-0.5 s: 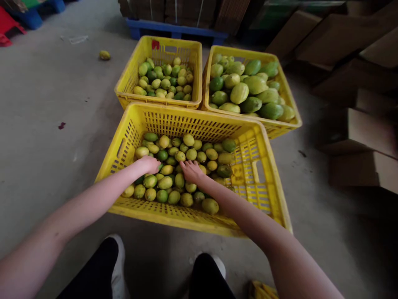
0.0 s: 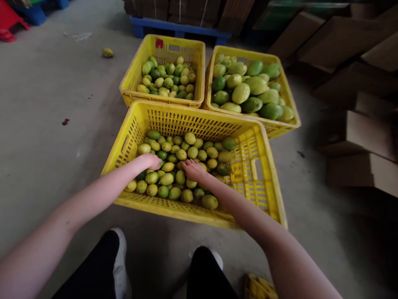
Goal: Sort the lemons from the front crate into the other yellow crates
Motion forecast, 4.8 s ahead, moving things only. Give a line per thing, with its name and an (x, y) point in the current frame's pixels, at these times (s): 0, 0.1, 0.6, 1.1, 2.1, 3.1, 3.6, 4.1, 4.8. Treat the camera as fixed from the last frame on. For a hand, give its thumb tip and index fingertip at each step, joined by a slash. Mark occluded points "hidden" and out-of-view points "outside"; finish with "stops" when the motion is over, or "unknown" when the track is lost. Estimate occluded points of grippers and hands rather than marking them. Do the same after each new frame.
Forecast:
pale yellow lemon: hidden hidden hidden (159, 162) (185, 129) (175, 123) (179, 135) (178, 136) (179, 133)
yellow-green lemon: hidden hidden hidden hidden (218, 134) (214, 130) (208, 140) (196, 143) (197, 140)
left hand: (160, 170)/(160, 167) (160, 170)/(160, 167) (160, 171)/(158, 168) (154, 164)/(161, 164) (186, 135)/(181, 127) (175, 106)/(192, 119) (174, 119)/(185, 113) (176, 123)/(185, 117) (172, 121)/(184, 114)
right hand: (187, 169)/(181, 163) (186, 168)/(180, 163) (187, 169)/(180, 162) (186, 169)/(181, 161) (216, 138)/(220, 130) (225, 119)/(206, 112) (225, 122)/(209, 125) (206, 132)/(198, 130) (212, 129)/(204, 119)

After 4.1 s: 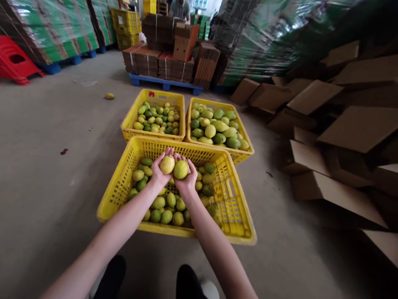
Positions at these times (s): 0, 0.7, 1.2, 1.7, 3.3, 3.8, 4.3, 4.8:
pale yellow lemon: (167, 164) (168, 162) (168, 166) (168, 165) (159, 140) hidden hidden hidden
yellow-green lemon: (181, 169) (181, 167) (182, 171) (183, 170) (190, 172) (184, 186) (257, 140) (233, 123)
left hand: (165, 155)/(172, 150) (162, 153)/(171, 148) (162, 154)/(168, 152) (163, 156)/(167, 153) (154, 109)/(154, 115) (138, 157)/(135, 147) (135, 154)/(131, 151) (135, 153)/(129, 154)
right hand: (187, 161)/(182, 159) (191, 159)/(185, 152) (188, 161)/(187, 156) (189, 159)/(188, 159) (191, 167)/(191, 164) (185, 178)/(178, 177) (252, 133)/(251, 132) (230, 121)/(230, 120)

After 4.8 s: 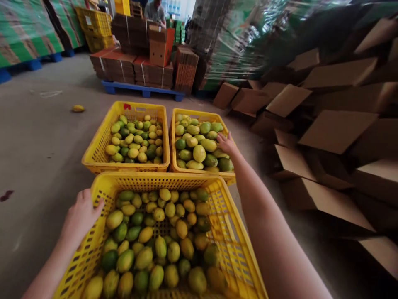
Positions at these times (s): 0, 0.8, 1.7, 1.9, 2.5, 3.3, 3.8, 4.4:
bright yellow lemon: (146, 234) (146, 234) (147, 237) (154, 237) (52, 253) (29, 280) (96, 237) (158, 209)
dark green lemon: (133, 233) (133, 233) (133, 233) (133, 233) (133, 233) (120, 231) (140, 218) (181, 206)
left hand: (102, 197)/(94, 198) (156, 221)/(152, 218) (158, 241)/(150, 238) (157, 239)/(155, 235) (55, 223)/(42, 257) (33, 241)/(12, 286) (83, 237)/(95, 228) (160, 205)/(162, 211)
right hand: (217, 138)/(217, 135) (167, 237)/(168, 224) (168, 242)/(168, 228) (167, 243)/(167, 228) (166, 244)/(164, 238) (112, 246)/(119, 226) (133, 238)/(138, 227) (183, 203)/(178, 208)

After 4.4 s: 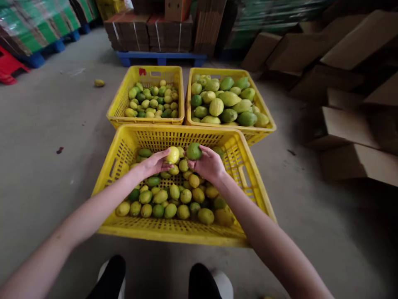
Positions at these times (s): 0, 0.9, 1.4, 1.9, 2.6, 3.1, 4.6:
bright yellow lemon: (172, 154) (164, 152) (163, 148) (160, 146) (167, 151) (170, 154) (159, 158)
dark green lemon: (194, 151) (187, 161) (190, 152) (183, 156) (185, 157) (189, 157) (190, 163)
left hand: (174, 148)/(175, 154) (162, 145)/(171, 154) (172, 158)/(168, 142) (169, 153)/(161, 141) (174, 164)/(169, 147) (166, 151)/(173, 151) (160, 144)/(167, 149)
right hand: (196, 145)/(191, 148) (188, 152)/(181, 163) (183, 157)/(192, 147) (177, 164)/(185, 151) (180, 164)/(181, 151) (191, 146)/(182, 159) (193, 148)/(184, 156)

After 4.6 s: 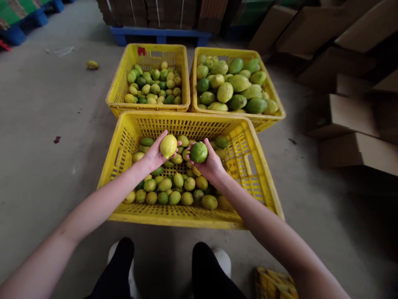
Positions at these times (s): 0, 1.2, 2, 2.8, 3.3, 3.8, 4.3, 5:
bright yellow lemon: (169, 146) (166, 155) (166, 140) (178, 129) (161, 145) (149, 140) (163, 147) (257, 55)
dark green lemon: (198, 152) (193, 160) (208, 146) (217, 118) (190, 155) hidden hidden hidden
left hand: (167, 132)/(175, 137) (173, 140)/(176, 149) (162, 128)/(171, 120) (171, 118)/(175, 105) (156, 134)/(158, 121) (139, 129)/(141, 117) (159, 142)/(164, 137) (269, 58)/(265, 51)
right hand: (202, 136)/(193, 144) (195, 153)/(187, 149) (213, 134)/(209, 128) (226, 102)/(228, 98) (193, 139)/(188, 139) (165, 113)/(162, 112) (227, 127)/(228, 126) (289, 131)/(286, 134)

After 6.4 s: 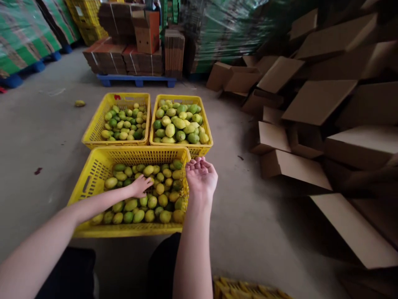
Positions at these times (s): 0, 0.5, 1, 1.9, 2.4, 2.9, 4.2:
left hand: (146, 197)/(152, 190) (159, 180)/(163, 170) (136, 187)/(137, 182) (141, 185)/(142, 187) (148, 187)/(147, 187) (162, 186)/(159, 179) (98, 129)/(112, 133)
right hand: (200, 161)/(203, 160) (200, 161)/(203, 158) (200, 163)/(204, 160) (192, 162)/(197, 160) (186, 162)/(190, 160) (175, 160)/(179, 157) (172, 163)/(175, 162)

